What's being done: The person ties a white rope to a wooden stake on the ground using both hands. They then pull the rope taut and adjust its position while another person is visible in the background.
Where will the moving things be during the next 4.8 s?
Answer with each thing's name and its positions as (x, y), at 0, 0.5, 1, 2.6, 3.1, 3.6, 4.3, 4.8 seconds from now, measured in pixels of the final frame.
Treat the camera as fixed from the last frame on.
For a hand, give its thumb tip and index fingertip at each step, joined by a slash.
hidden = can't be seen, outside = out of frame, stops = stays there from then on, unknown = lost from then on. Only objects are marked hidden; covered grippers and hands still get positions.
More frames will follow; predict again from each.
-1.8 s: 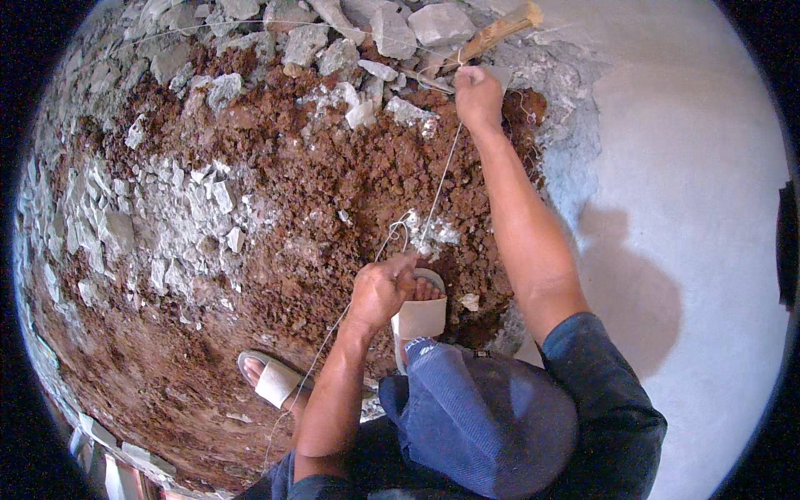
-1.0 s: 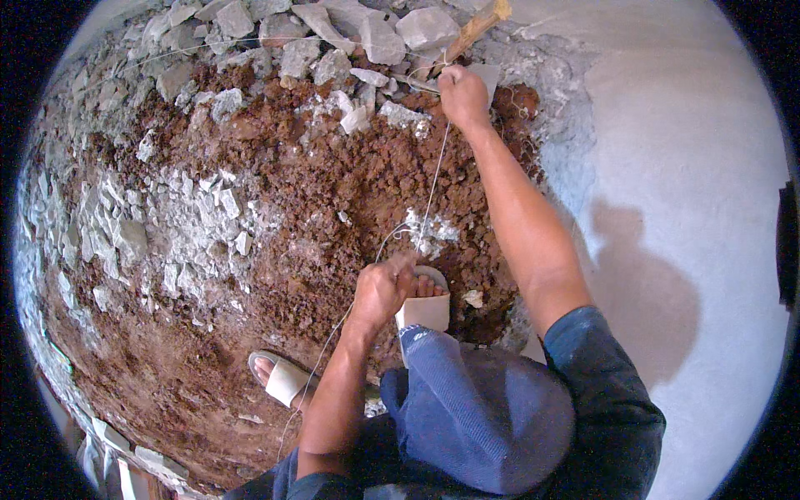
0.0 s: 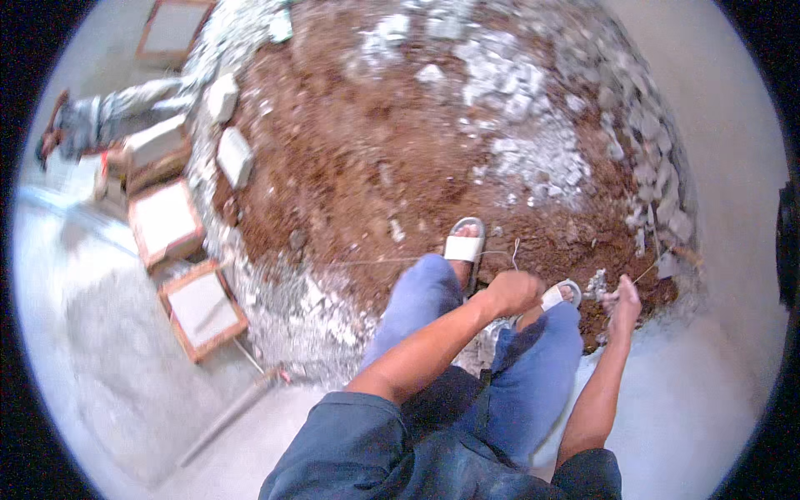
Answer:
thin white rope: (578, 291) (476, 393) (254, 396) hidden hidden hidden (209, 391) (257, 388)
left hand: (536, 302)/(529, 298) (405, 410)/(404, 401) (243, 402)/(249, 398) unknown
right hand: (622, 283)/(620, 277) (564, 388)/(583, 379) (271, 404)/(286, 400) (73, 401)/(68, 390) unknown

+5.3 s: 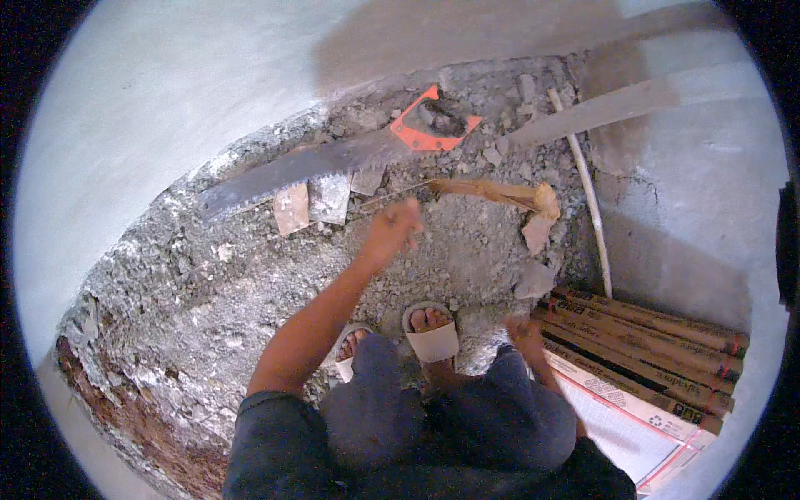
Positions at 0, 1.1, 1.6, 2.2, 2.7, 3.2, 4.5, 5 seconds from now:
thin white rope: (390, 196) (392, 209) (397, 209) (355, 219) (312, 229) (313, 229) (352, 234) (406, 203)
left hand: (414, 204)/(417, 219) (443, 232)/(438, 218) (461, 219)/(462, 217) (468, 228)/(466, 226) (452, 215)/(449, 208) (410, 216)/(408, 208) (408, 211)/(410, 199) (389, 217)/(387, 207)
right hand: (510, 320)/(514, 321) (494, 180)/(489, 175) (466, 236)/(466, 230) (490, 197)/(476, 191) (498, 174)/(505, 175) (499, 175)/(506, 166) (482, 196)/(482, 192) (476, 198)/(475, 196)

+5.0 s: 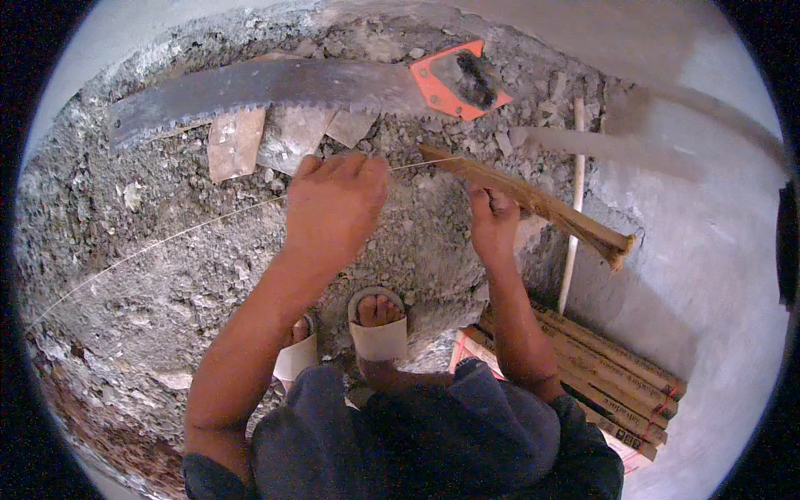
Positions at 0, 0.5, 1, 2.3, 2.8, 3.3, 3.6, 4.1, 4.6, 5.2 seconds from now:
thin white rope: (394, 169) (377, 171) (299, 189) (284, 199) (292, 195) (294, 189) (283, 186) (279, 193) (255, 201) (410, 154)
left hand: (374, 186)/(374, 171) (350, 192)/(345, 179) (385, 188)/(381, 172) (373, 193)/(365, 176) (376, 187)/(374, 178) (379, 182)/(378, 172) (404, 155)/(397, 145) (447, 149)/(452, 144) (463, 148)/(454, 150) (459, 148)/(453, 145)
right hand: (477, 186)/(472, 182) (468, 191)/(464, 189) (453, 218)/(451, 213) (429, 232)/(428, 222) (419, 237)/(419, 226) (416, 224)/(417, 217) (438, 128)/(440, 131) (442, 157)/(436, 152) (667, 290)/(655, 271) (553, 250)/(546, 252)

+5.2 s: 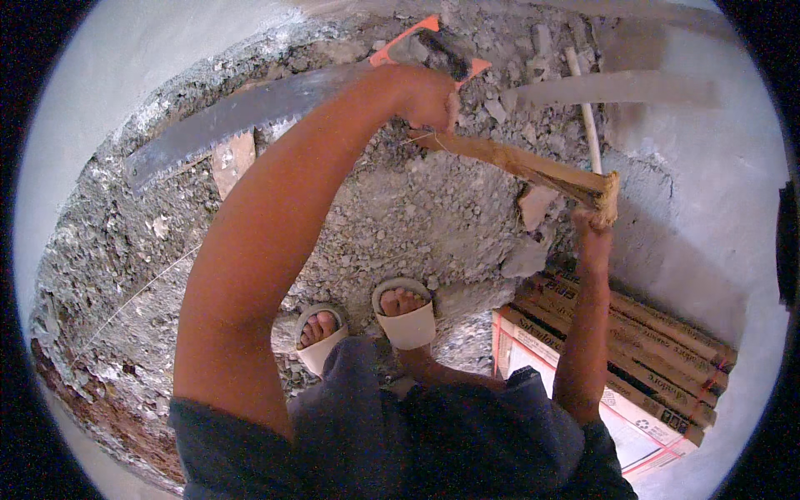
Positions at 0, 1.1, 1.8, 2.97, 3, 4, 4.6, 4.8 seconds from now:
thin white rope: (406, 141) (348, 163) (286, 195) (416, 139) (416, 139) (425, 133) (421, 132) (239, 220)
left hand: (444, 124)/(440, 124) (433, 184)/(429, 182) (404, 145)/(404, 138) (413, 148)/(401, 156) (414, 150)/(401, 157) (472, 52)/(466, 59) (452, 91)/(454, 86) (420, 141)/(429, 134)
right hand: (579, 214)/(574, 218) (453, 154)/(455, 143) (447, 160)/(447, 144) (444, 164)/(441, 146) (444, 163)/(441, 146) (459, 158)/(449, 143) (455, 152)/(448, 133) (448, 143)/(461, 139)

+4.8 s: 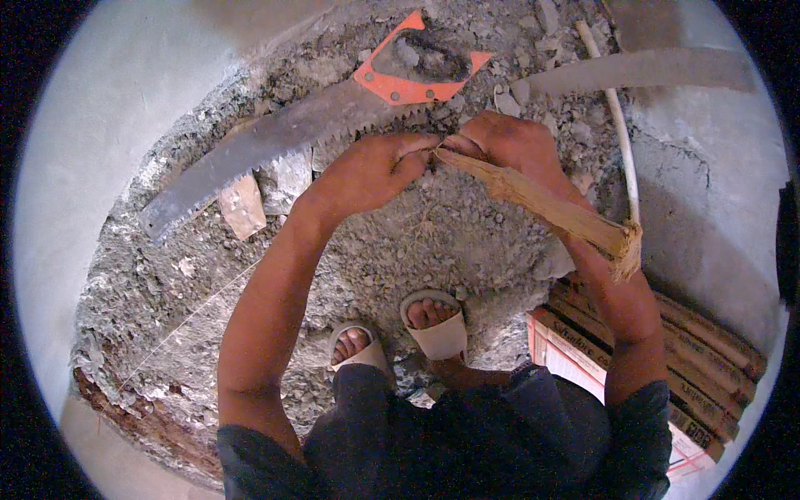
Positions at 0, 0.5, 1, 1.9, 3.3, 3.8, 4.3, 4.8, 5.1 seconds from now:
thin white rope: (250, 267) (256, 256) (105, 421) (105, 421) (105, 421) (105, 421) hidden hidden hidden
left hand: (423, 159)/(434, 146) (427, 146)/(422, 141) (416, 197)/(407, 157) outside outside outside outside outside outside
right hand: (453, 158)/(469, 149) (461, 164)/(475, 151) (510, 153)/(513, 142) (728, 302)/(729, 274) unknown

